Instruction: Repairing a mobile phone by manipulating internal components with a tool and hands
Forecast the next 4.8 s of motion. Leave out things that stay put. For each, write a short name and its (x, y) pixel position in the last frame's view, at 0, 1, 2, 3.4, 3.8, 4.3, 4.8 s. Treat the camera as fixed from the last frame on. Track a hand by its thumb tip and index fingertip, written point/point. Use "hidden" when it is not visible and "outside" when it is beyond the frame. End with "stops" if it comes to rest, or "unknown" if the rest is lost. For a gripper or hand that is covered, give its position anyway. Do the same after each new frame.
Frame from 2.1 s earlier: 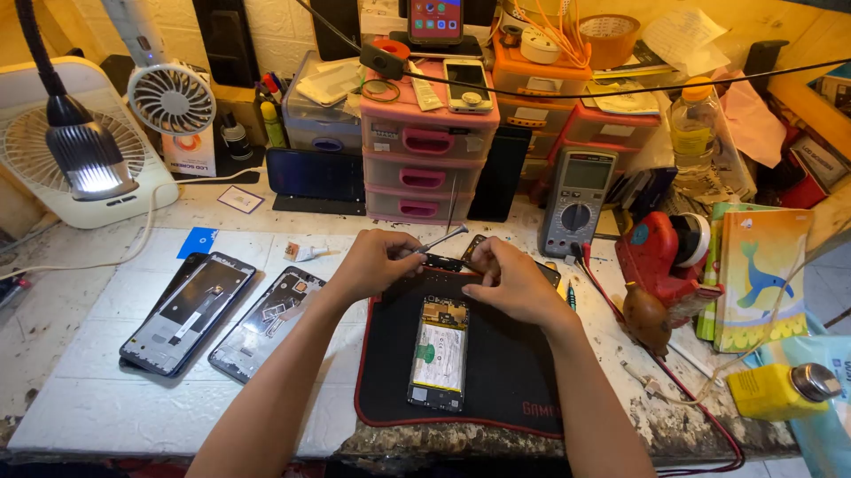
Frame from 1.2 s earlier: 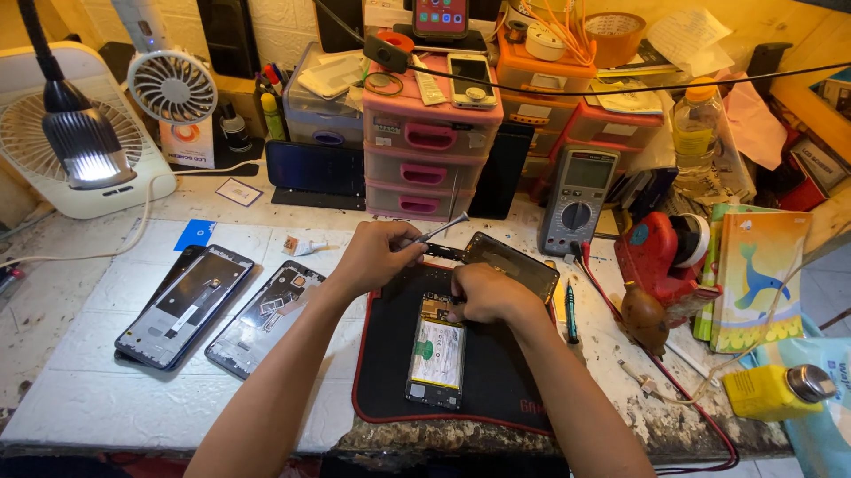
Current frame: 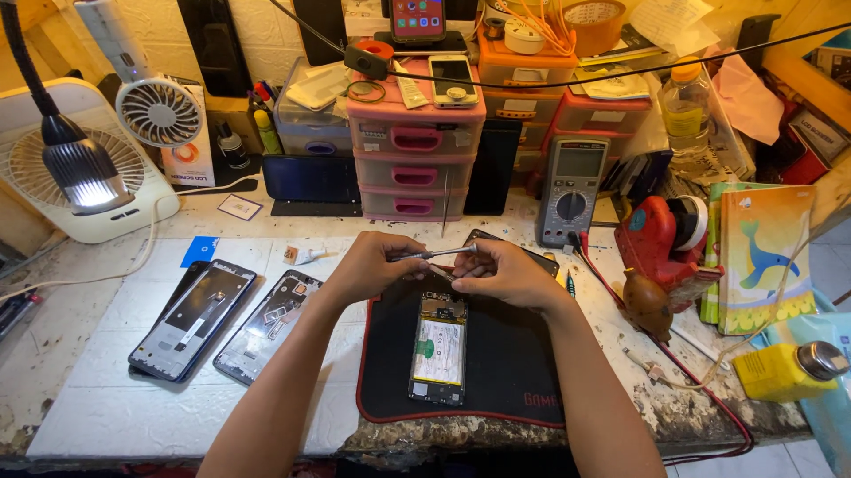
silver precision screwdriver: (440, 252) (417, 225) (418, 226) (431, 247) (442, 282) (442, 284) (450, 245)
small phone circuit board cover: (441, 272) (449, 306) (447, 307) (444, 309) stops
left hand: (421, 263)/(430, 252) (404, 240)/(409, 237) (403, 242)/(408, 238) (415, 262)/(422, 267) (423, 292)/(429, 300) (421, 297)/(425, 305) (436, 260)/(445, 270)
right hand: (453, 287)/(455, 266) (447, 320)/(442, 301) (447, 320)/(444, 307) (466, 294)/(465, 289) (462, 305)/(464, 301) (461, 304)/(462, 297) (453, 269)/(474, 197)

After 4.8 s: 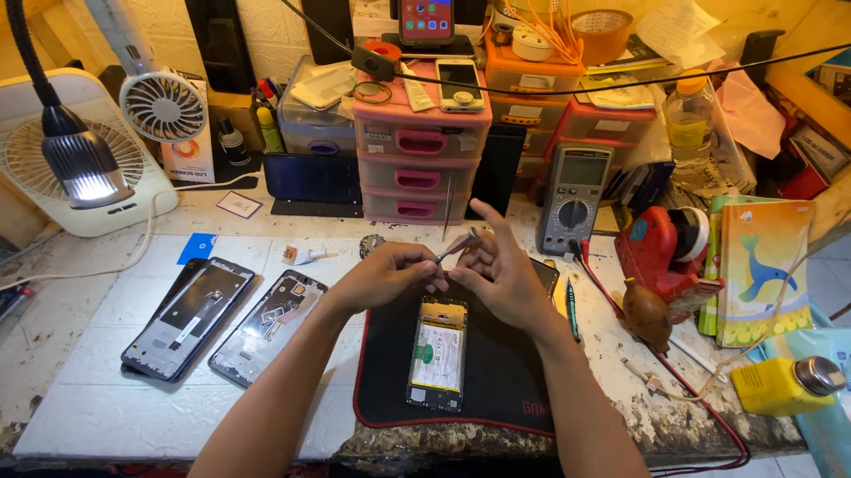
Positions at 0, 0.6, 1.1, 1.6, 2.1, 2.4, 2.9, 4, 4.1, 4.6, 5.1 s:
silver precision screwdriver: (452, 250) (450, 262) (438, 275) (434, 278) (431, 278) (426, 276) (422, 275) (420, 275) (418, 275) (458, 243) (498, 257)
left hand: (438, 265)/(446, 275) (436, 283)/(450, 280) (414, 301)/(406, 306) (418, 314)/(408, 324) (416, 314)/(407, 324) (417, 314)/(407, 324) (401, 316)/(394, 321) (399, 315)/(390, 324) (397, 315)/(390, 326) (438, 308)/(445, 309) (444, 314)/(460, 310)
right hand: (455, 274)/(478, 202) (436, 273)/(453, 230) (432, 281)/(430, 251) (431, 281)/(426, 255) (428, 282)/(423, 254) (422, 284)/(417, 254) (402, 286)/(412, 251) (420, 289)/(410, 259) (419, 287)/(408, 257) (451, 255)/(445, 221) (490, 267)/(494, 238)

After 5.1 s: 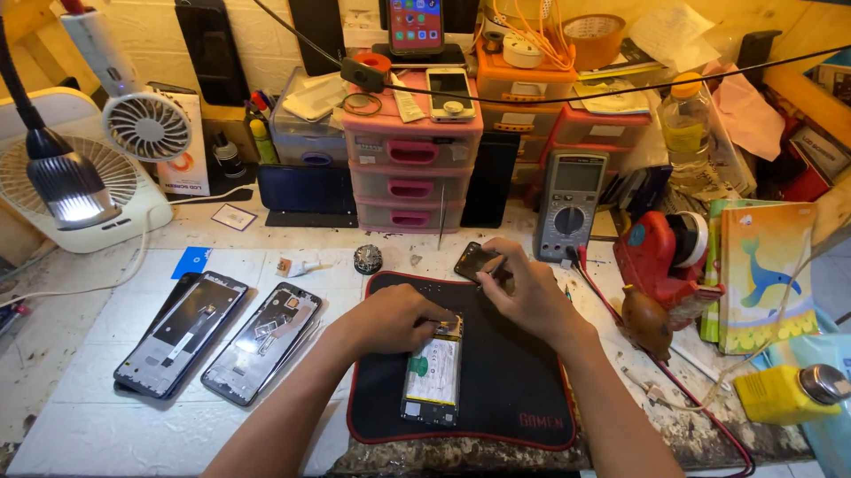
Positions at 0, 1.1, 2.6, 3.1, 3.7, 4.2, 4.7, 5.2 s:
silver precision screwdriver: (491, 268) (466, 287) (468, 288) (461, 292) (473, 279) (464, 289) (449, 286) (449, 285)
left hand: (437, 328)/(454, 323) (438, 331)/(445, 328) (439, 331)/(445, 328) (437, 333)/(444, 332) (398, 276)/(402, 275) (400, 282)/(400, 286) (401, 282)/(400, 287) (397, 277)/(395, 281)
right hand: (483, 279)/(487, 250) (464, 297)/(458, 266) (459, 301)/(461, 264) (460, 300)/(452, 268) (463, 282)/(475, 265) (456, 294)/(464, 274) (440, 299)/(443, 273) (434, 301)/(444, 266)

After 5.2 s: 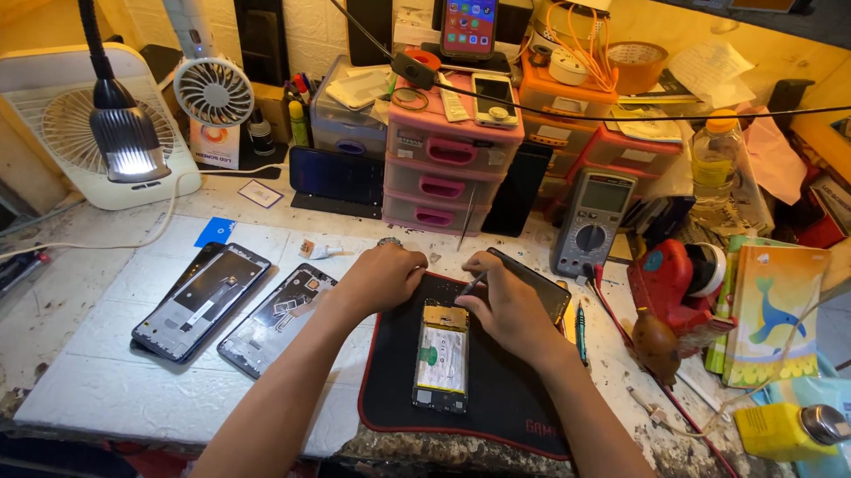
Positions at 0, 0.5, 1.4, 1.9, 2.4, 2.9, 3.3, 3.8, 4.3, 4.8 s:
silver precision screwdriver: (472, 284) (466, 290) (458, 287) (453, 289) (441, 287) (437, 279) (438, 284) (429, 285) (489, 267) (481, 266)
left hand: (420, 271)/(416, 275) (427, 304)/(433, 302) (423, 299)/(432, 302) (416, 307)/(430, 305) (416, 314)/(424, 316) (413, 315)/(416, 324) (415, 312)/(419, 322) (416, 314)/(418, 325) (414, 311)/(425, 311) (423, 306)/(434, 306)
right hand: (455, 298)/(470, 265) (469, 299)/(460, 269) (458, 299)/(460, 268) (452, 301)/(452, 269) (446, 295)/(433, 265) (427, 286)/(428, 258) (427, 290)/(432, 266) (428, 293)/(418, 265) (476, 273)/(489, 250) (472, 272)/(481, 251)

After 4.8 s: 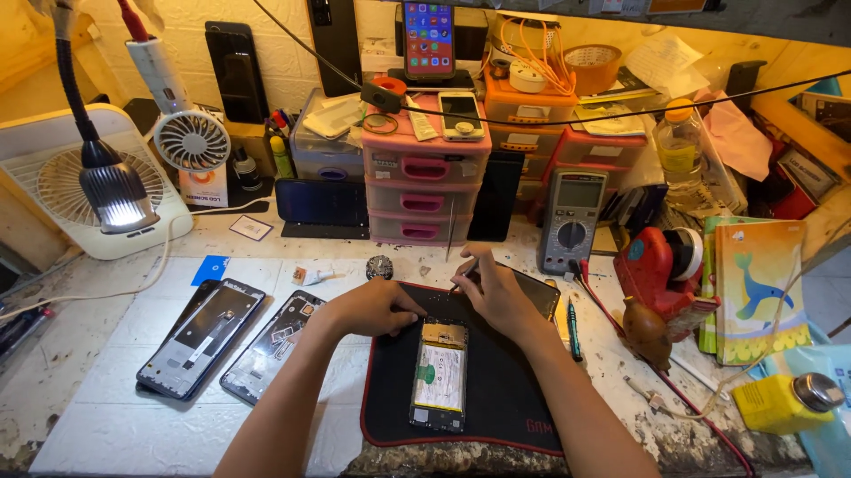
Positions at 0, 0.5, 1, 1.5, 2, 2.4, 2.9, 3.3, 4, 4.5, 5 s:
silver precision screwdriver: (465, 274) (459, 281) (461, 282) (467, 293) (468, 299) (469, 298) (470, 297) (471, 300) (474, 298) (476, 292) (461, 295)
left hand: (413, 318)/(425, 317) (435, 307)/(437, 294) (437, 306)/(435, 303) (454, 323)/(454, 317) (456, 325)/(460, 320) (454, 325)/(458, 323) (456, 327)/(460, 324) (451, 329)/(453, 326) (431, 316)/(427, 315) (427, 312)/(427, 313) (424, 316)/(423, 314)
right hand: (458, 280)/(463, 259) (455, 286)/(461, 265) (452, 291)/(458, 267) (464, 305)/(459, 275) (468, 309)/(458, 282) (468, 311)/(459, 282) (470, 311)/(460, 281) (462, 314)/(463, 280) (451, 316)/(464, 279) (464, 309)/(468, 279) (457, 306)/(455, 285)

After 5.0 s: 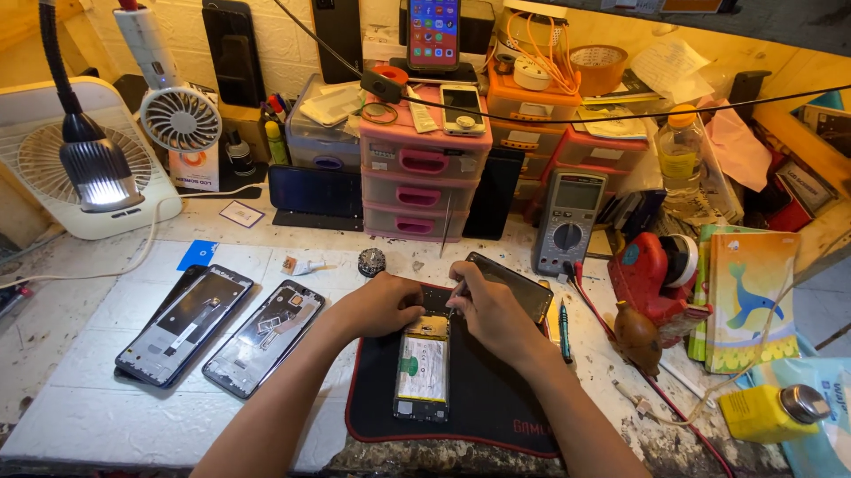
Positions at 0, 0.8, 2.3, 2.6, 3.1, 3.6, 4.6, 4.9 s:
silver precision screwdriver: (457, 291) (469, 273) (461, 284) (473, 280) (472, 280) (471, 284) (453, 299) (453, 299)
left hand: (418, 311)/(417, 309) (418, 300)/(416, 302) (442, 299)/(447, 296) (436, 290)/(441, 286) (436, 288)/(444, 284) (443, 299)/(450, 294) (443, 322)/(443, 321) (442, 325)/(441, 324)
right hand: (452, 302)/(452, 281) (457, 281)/(467, 267) (454, 294)/(456, 268) (464, 282)/(476, 262) (459, 283)/(474, 265) (462, 288)/(473, 265) (449, 312)/(437, 282) (448, 312)/(437, 284)

